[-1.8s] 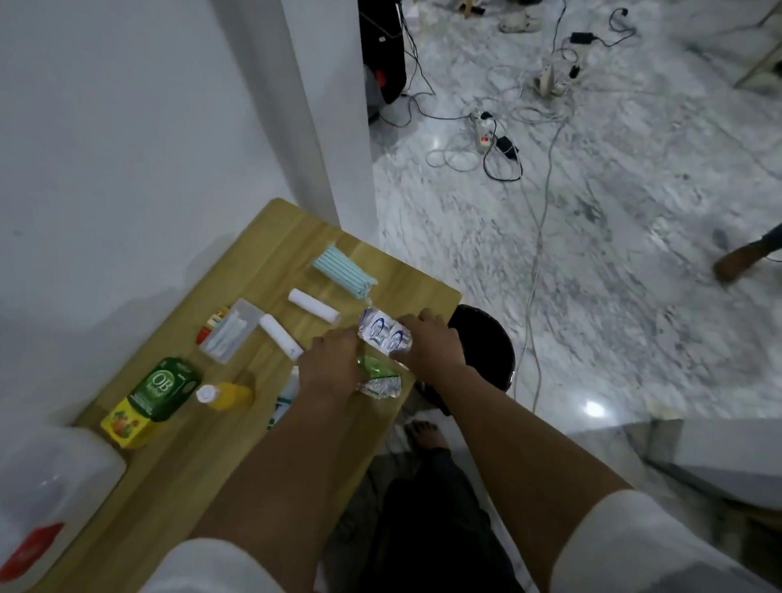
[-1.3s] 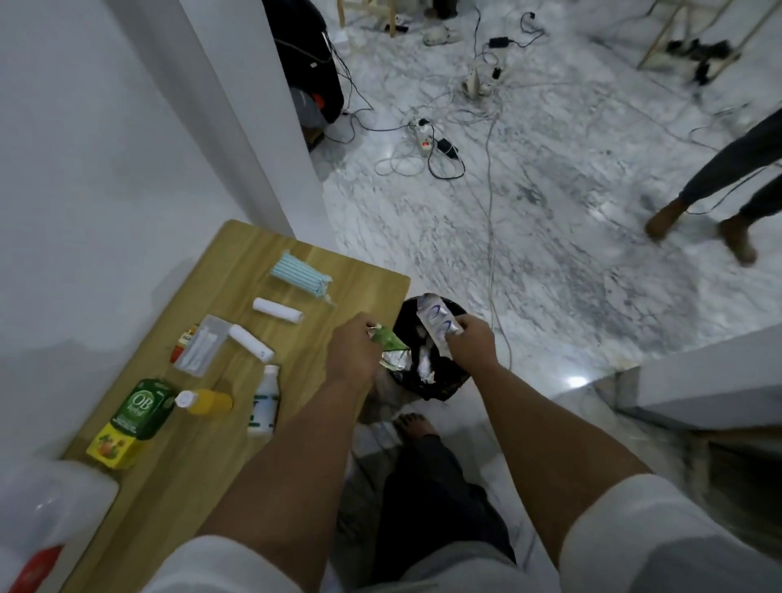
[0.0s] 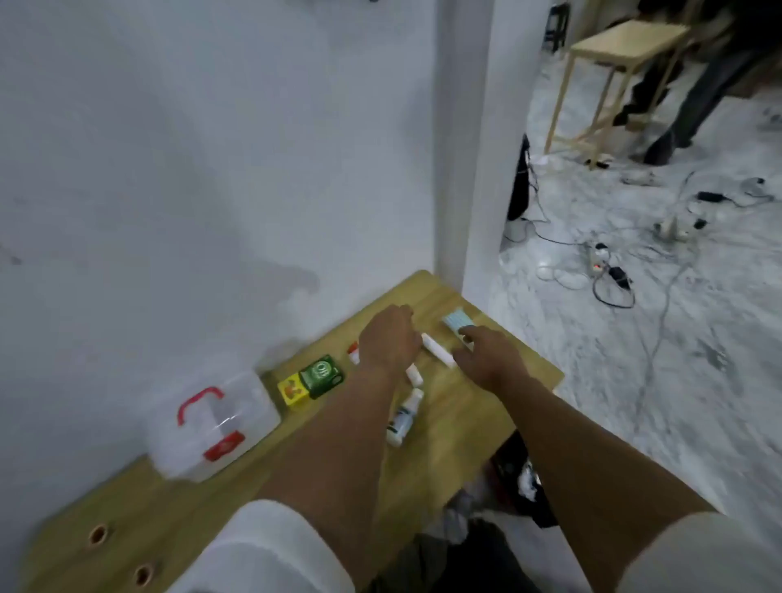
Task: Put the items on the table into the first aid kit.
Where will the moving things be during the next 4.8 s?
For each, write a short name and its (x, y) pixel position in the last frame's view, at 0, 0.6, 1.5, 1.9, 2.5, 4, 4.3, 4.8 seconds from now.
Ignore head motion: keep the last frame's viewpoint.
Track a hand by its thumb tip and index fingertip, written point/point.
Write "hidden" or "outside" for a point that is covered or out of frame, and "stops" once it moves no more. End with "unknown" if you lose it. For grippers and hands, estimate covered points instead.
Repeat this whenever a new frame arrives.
translucent first aid kit with red handle: (214, 425) (214, 425) (250, 488) (257, 508) (257, 502) (264, 484) (263, 501) (260, 495)
left hand: (415, 334)/(410, 317) (173, 427)/(147, 419) (215, 509)/(186, 490) (240, 532)/(187, 513) (267, 540)/(192, 515) (253, 545)/(194, 523) (253, 540)/(197, 522) (252, 534)/(185, 512)
right hand: (452, 351)/(461, 334) (228, 403)/(238, 373) (262, 483)/(271, 439) (286, 510)/(271, 488) (283, 535)/(276, 487) (234, 407)/(267, 372) (306, 398)/(300, 389) (321, 395)/(315, 374)

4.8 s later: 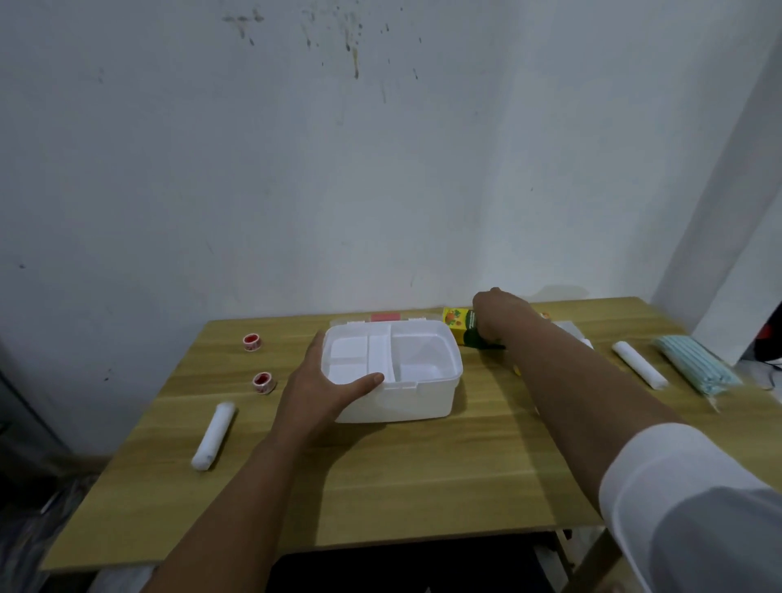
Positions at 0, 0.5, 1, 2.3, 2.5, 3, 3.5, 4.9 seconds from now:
green and yellow medicine box: (469, 328) (442, 311) (411, 360) (400, 365) (422, 362) stops
small clear plastic case: (572, 331) (572, 331) (572, 331) (572, 331) (572, 331) (572, 331) (545, 336) (427, 352)
left hand: (381, 376)/(337, 327) (382, 380)/(345, 333) (380, 381)/(341, 331) (380, 379)/(341, 328) (382, 378)/(347, 328) (389, 370)/(358, 320) (389, 372)/(353, 320) (393, 381)/(350, 328)
right hand: (485, 333)/(486, 313) (465, 323)/(459, 288) (415, 365)/(412, 343) (405, 375)/(405, 363) (412, 340)/(412, 326) (576, 310)/(561, 308) (546, 350)/(553, 337) (446, 360)/(445, 327)

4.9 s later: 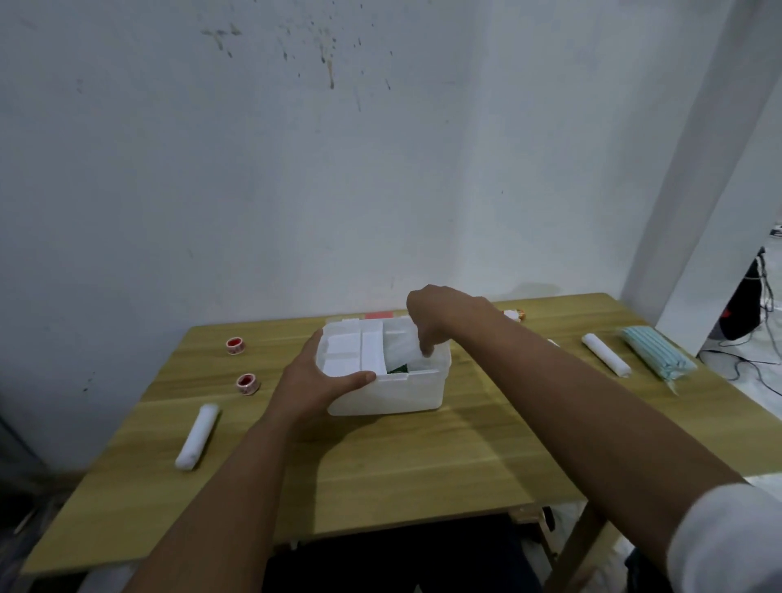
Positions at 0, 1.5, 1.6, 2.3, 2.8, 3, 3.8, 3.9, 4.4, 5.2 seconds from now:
pack of light blue face masks: (659, 351) hidden hidden (562, 259) (419, 354) (404, 361) hidden hidden hidden hidden
yellow bottle with white cap: (513, 338) (513, 338) (513, 338) (513, 338) (513, 338) (513, 338) (513, 338) (511, 345) (450, 294) (420, 335)
right hand: (424, 354)/(422, 323) (568, 280)/(560, 274) (621, 307)/(614, 305) (564, 274)/(571, 254) (433, 356)/(418, 341) (413, 366)/(406, 358) (476, 294)/(480, 287) (496, 323)/(507, 310) (446, 272)/(457, 255) (507, 317)/(509, 316)

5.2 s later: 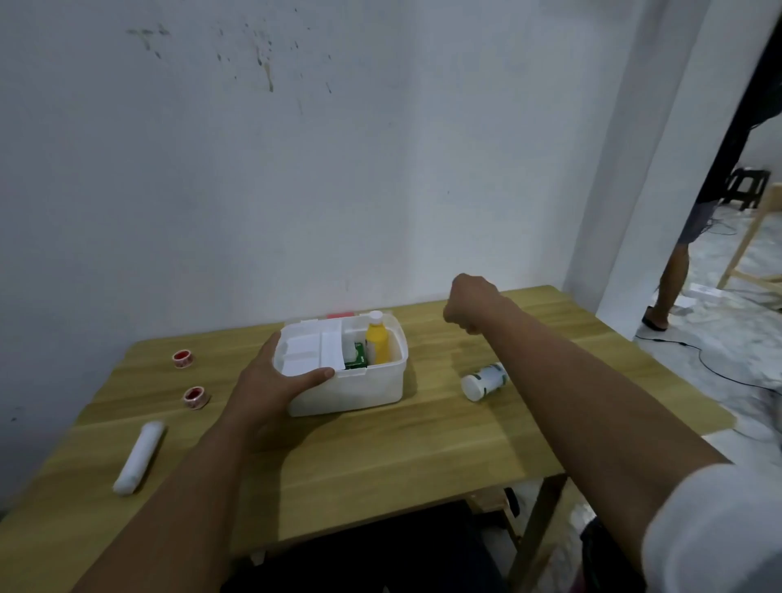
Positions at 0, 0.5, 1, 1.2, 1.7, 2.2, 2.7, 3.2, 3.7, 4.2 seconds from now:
white bottle with green and blue label: (485, 381) (481, 391) (403, 298) (383, 327) (389, 342) stops
small orange bottle with red cap: (465, 310) (465, 310) (465, 310) (465, 310) (465, 310) (449, 311) (428, 287) (369, 341) (372, 351) (370, 352)
right hand: (456, 312)/(457, 311) (467, 373)/(491, 362) (398, 297)/(411, 287) (378, 324)/(388, 311) (370, 305)/(389, 301) (461, 334)/(455, 314) (424, 285)/(427, 282) (369, 341)/(367, 330) (377, 348)/(374, 339) (373, 354)/(375, 342)

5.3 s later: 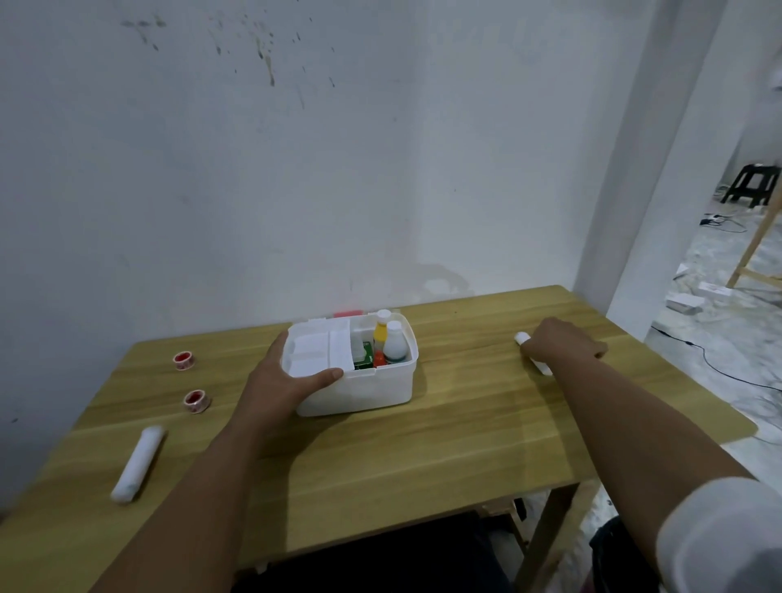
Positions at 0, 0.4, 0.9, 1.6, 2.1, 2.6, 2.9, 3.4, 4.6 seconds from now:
white gauze roll: (534, 353) (508, 341) (402, 317) (385, 326) (384, 344) (372, 359) stops
white gauze roll: (518, 330) (503, 325) (405, 291) (398, 312) (398, 326) (389, 356) stops
red and white tape roll: (195, 400) (195, 400) (195, 400) (195, 400) (195, 400) (195, 400) (195, 400) hidden (203, 367)
left hand: (340, 369)/(301, 327) (340, 370)/(297, 328) (340, 369)/(304, 328) (339, 370)/(302, 328) (340, 370)/(304, 328) (340, 370)/(302, 329) (340, 370)/(306, 329) (217, 374)/(196, 358) (213, 368)/(204, 359)
right hand: (526, 337)/(552, 347) (496, 335)/(510, 339) (394, 313)/(415, 318) (381, 326)/(380, 288) (378, 343)/(384, 323) (386, 340)/(398, 327) (385, 333)/(399, 311) (381, 374)/(387, 317) (381, 375)/(393, 312)

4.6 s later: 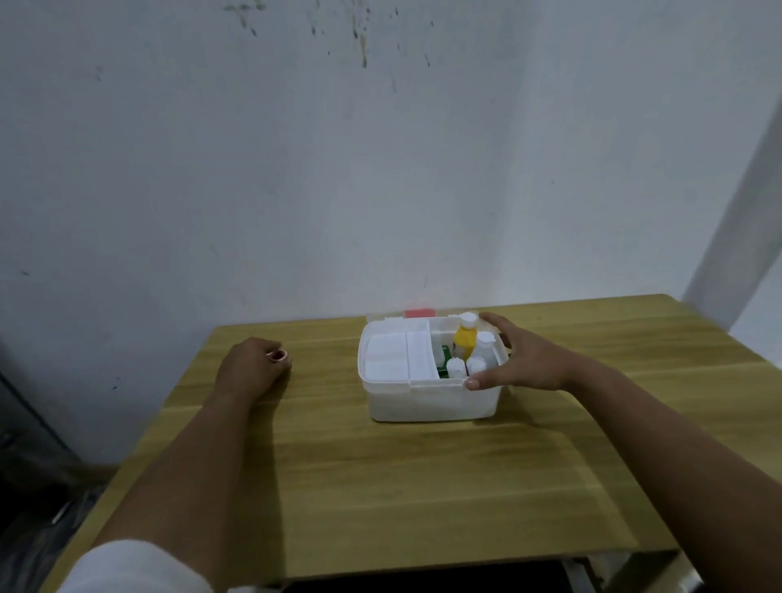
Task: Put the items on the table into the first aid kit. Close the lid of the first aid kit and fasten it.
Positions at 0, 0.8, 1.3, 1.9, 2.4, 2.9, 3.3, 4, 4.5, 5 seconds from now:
translucent first aid kit with red handle: (431, 368) (434, 374) (434, 373) (433, 372) (433, 371) (439, 375) (430, 371) (430, 370) (435, 380) (437, 392)
white gauze roll: (220, 455) (220, 455) (220, 455) (223, 458) (303, 369) (417, 358) (418, 360) (418, 360) hidden hidden
red and white tape roll: (279, 357) (388, 360) (391, 367) (395, 375) (395, 375) (395, 375) (395, 375) (395, 375) (395, 375) hidden
red and white tape roll: hidden (373, 348) (376, 357) (380, 368) (380, 368) (380, 368) (380, 368) (380, 368) (380, 368) hidden
left hand: (288, 359)/(279, 350) (400, 367)/(390, 353) (415, 373)/(390, 349) (257, 417)/(214, 405) (313, 360)/(301, 344) (443, 318)/(411, 313) (362, 304)/(355, 339) (364, 252)/(365, 285) (394, 309)/(378, 322) (419, 380)/(382, 331)
right hand: (469, 388)/(477, 316) (467, 386)/(480, 317) (467, 386)/(479, 318) (468, 388)/(480, 318) (468, 387)/(479, 319) (470, 386)/(484, 314) (480, 296)/(478, 331) (482, 250)/(478, 274) (478, 302)/(474, 319) (457, 385)/(483, 325)

